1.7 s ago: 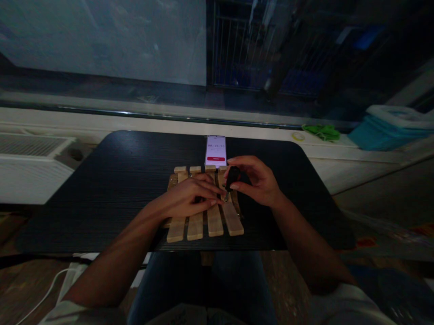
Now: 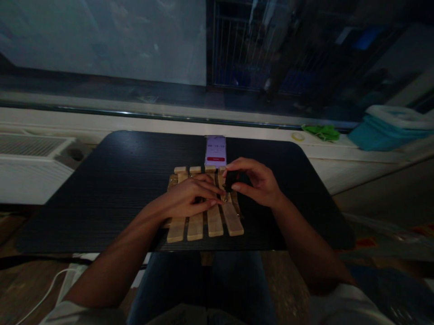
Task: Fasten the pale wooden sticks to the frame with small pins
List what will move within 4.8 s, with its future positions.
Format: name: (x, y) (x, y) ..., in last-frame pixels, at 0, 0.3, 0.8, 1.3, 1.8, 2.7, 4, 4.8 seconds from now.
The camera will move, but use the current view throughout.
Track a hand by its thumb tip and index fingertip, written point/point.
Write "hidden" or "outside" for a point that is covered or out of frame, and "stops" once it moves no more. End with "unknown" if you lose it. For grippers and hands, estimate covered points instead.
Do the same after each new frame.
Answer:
left hand: (215, 201)/(226, 206) (216, 200)/(226, 205) (178, 150)/(185, 144) (191, 156)/(206, 153) (194, 157)/(207, 150) (203, 202)/(214, 210) (210, 204)/(225, 206) (210, 204)/(225, 206)
right hand: (230, 189)/(224, 169) (230, 187)/(224, 168) (231, 187)/(225, 169) (233, 187)/(226, 170) (233, 185)/(225, 171) (231, 183)/(225, 165) (232, 179)/(222, 163) (229, 183)/(226, 161)

